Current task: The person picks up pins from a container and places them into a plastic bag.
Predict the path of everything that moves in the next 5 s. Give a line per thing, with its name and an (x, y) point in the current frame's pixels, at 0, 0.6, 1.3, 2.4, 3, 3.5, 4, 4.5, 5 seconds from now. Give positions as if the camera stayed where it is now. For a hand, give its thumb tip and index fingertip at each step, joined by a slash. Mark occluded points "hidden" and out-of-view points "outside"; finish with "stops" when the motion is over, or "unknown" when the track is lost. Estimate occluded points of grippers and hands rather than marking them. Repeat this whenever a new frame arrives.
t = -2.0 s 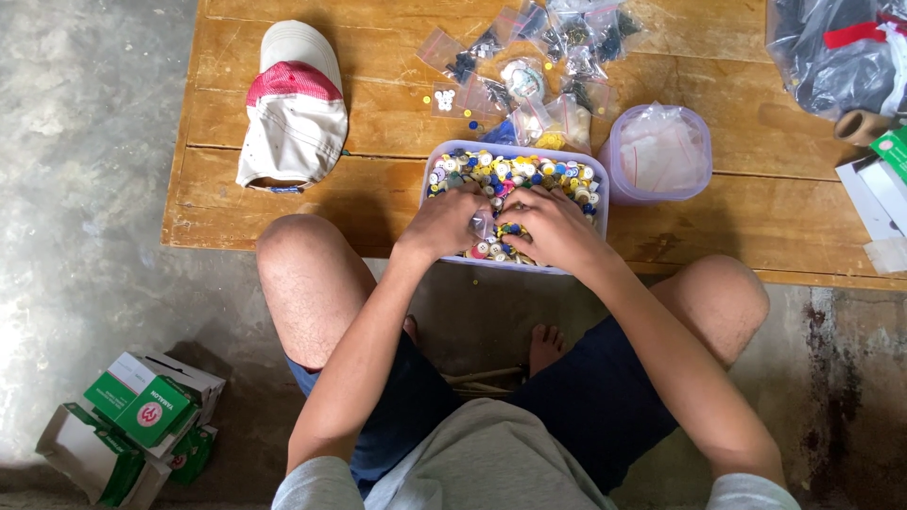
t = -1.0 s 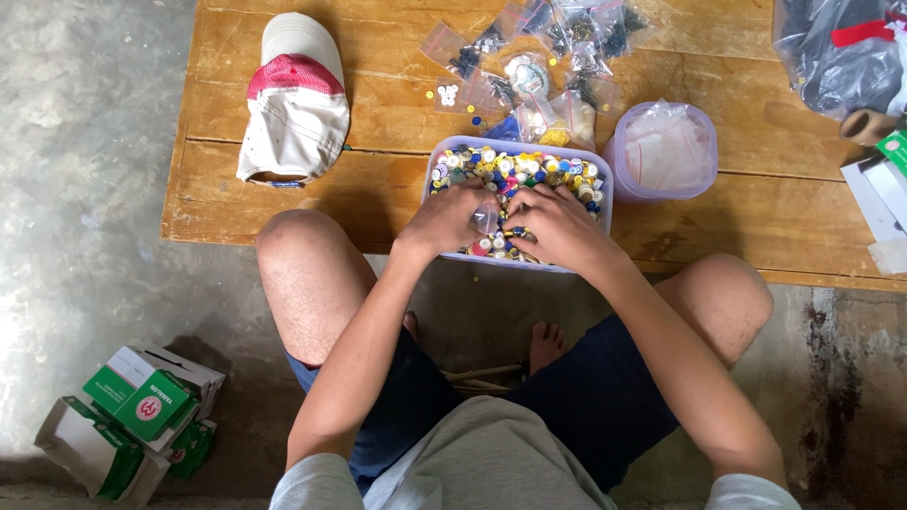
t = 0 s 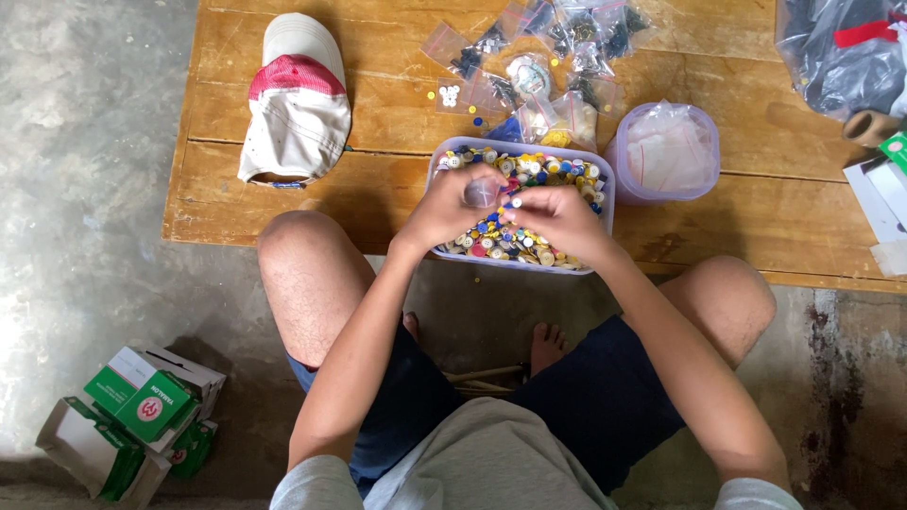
small clear plastic bag: (482, 193) (484, 191) (495, 196) (507, 210) (504, 208) (499, 202) (515, 216) (520, 216) (510, 204)
handful of yellow and white pins: (516, 203) (523, 199) (529, 202) (534, 207) (531, 209) (532, 204) (539, 201) stops
left hand: (503, 207)/(509, 186) (514, 205)/(517, 178) (504, 205)/(519, 178) (495, 207)/(529, 192) (490, 208)/(528, 189) (509, 208)/(530, 187) (512, 216)/(531, 199) (517, 211)/(531, 205) (524, 202)/(536, 192)
right hand: (508, 215)/(501, 210) (526, 192)/(513, 190) (527, 185)/(513, 193) (533, 179)/(522, 189) (529, 187)/(515, 193) (535, 184)/(516, 188) (538, 175)/(518, 177) (538, 179)/(517, 181) (546, 172)/(521, 175)

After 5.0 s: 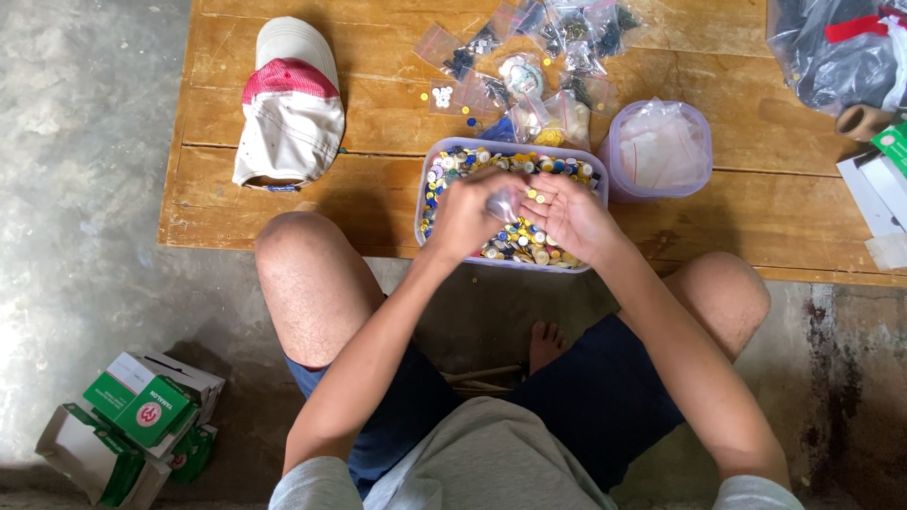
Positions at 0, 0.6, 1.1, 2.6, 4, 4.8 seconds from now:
small clear plastic bag: (503, 205) (495, 196) (506, 202) (467, 166) (498, 202) (485, 188)
handful of yellow and white pins: (536, 195) (539, 201) (555, 181) hidden hidden hidden
yellow round pin: hidden hidden hidden hidden (524, 213) (530, 190)
left hand: (517, 203)/(528, 193) (529, 214)/(517, 176) (524, 217)/(525, 181) (493, 159)/(471, 149) (516, 212)/(518, 197) (521, 195)/(518, 183)
right hand: (538, 172)/(515, 176) (551, 168)/(545, 205) (561, 190)/(539, 163) (524, 222)/(517, 222) (526, 215)/(516, 210) (531, 197)/(524, 182)

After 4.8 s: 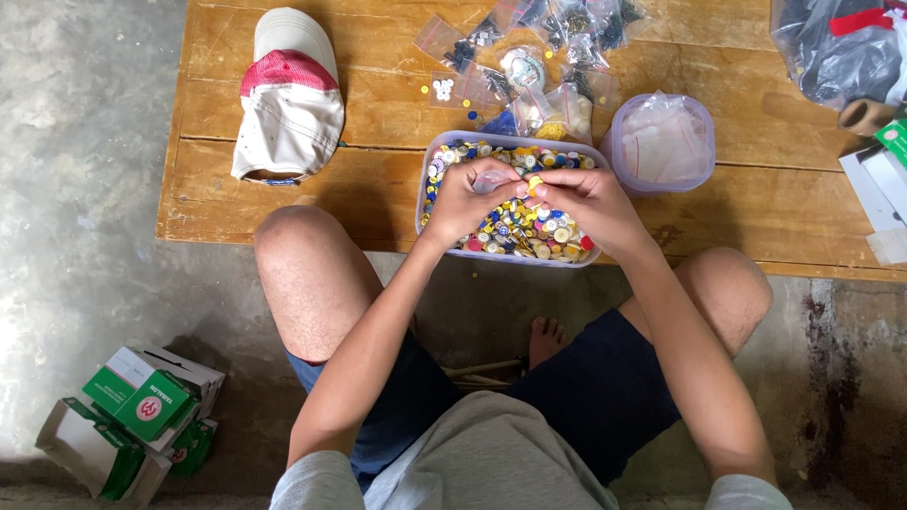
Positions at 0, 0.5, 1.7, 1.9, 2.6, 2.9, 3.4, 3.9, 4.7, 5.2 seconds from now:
small clear plastic bag: (489, 181) (495, 188) (506, 196) (505, 196) (505, 198) (489, 173) (487, 186) (491, 198) (485, 178) (480, 174)
left hand: (525, 189)/(522, 177) (523, 192)/(528, 183) (533, 214)/(532, 184) (532, 213)/(530, 182) (530, 213)/(524, 176) (518, 170)/(505, 157) (507, 194)/(502, 184) (498, 228)/(497, 199) (519, 198)/(501, 185) (515, 187)/(502, 179)
right hand: (535, 191)/(529, 177) (533, 195)/(530, 177) (528, 189)/(522, 171) (534, 192)/(523, 174) (539, 185)/(521, 175) (533, 202)/(522, 193) (536, 224)/(535, 221) (526, 235)/(524, 229) (524, 200)/(516, 191) (530, 195)/(522, 185)

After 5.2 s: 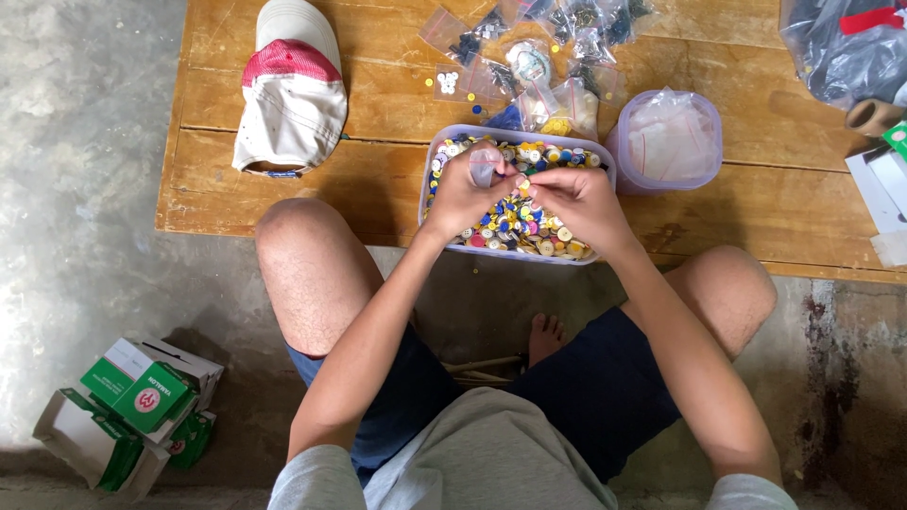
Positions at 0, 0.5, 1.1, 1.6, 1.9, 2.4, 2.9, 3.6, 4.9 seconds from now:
small clear plastic bag: (483, 169) (484, 167) (491, 176) (482, 202) (479, 202) (479, 202) (478, 204) (477, 202) (478, 176)
left hand: (519, 182)/(506, 174) (518, 181)/(510, 169) (517, 183)/(520, 172) (475, 213)/(491, 200) (472, 214)/(489, 199) (473, 216)/(485, 202) (471, 216)/(480, 201) (471, 217)/(478, 202) (501, 186)/(507, 176)
right hand: (534, 191)/(525, 181) (534, 189)/(529, 173) (530, 189)/(529, 175) (527, 210)/(510, 210) (517, 217)/(509, 208) (511, 218)/(509, 214) (534, 214)/(527, 210) (527, 224)/(530, 219) (526, 196)/(525, 186)

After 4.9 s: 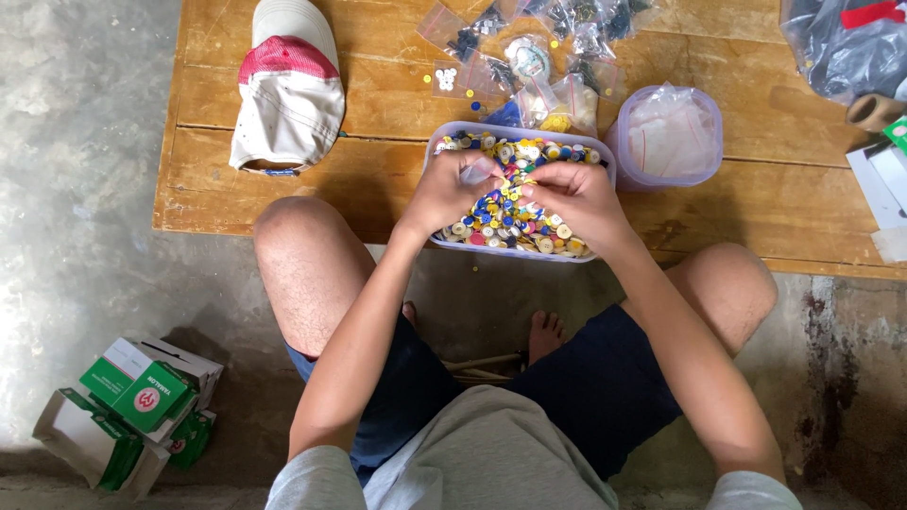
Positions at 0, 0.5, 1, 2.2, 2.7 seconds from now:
yellow round pin: (526, 181) (525, 174) (526, 172) (526, 177) (538, 167)
left hand: (500, 184)/(505, 174) (518, 179)/(517, 166) (518, 169)/(516, 159) (513, 182)/(516, 172) (519, 180)/(510, 143)
right hand: (525, 193)/(523, 183) (527, 183)/(528, 168) (530, 181)/(532, 164) (524, 185)/(520, 168) (537, 174)/(536, 160)

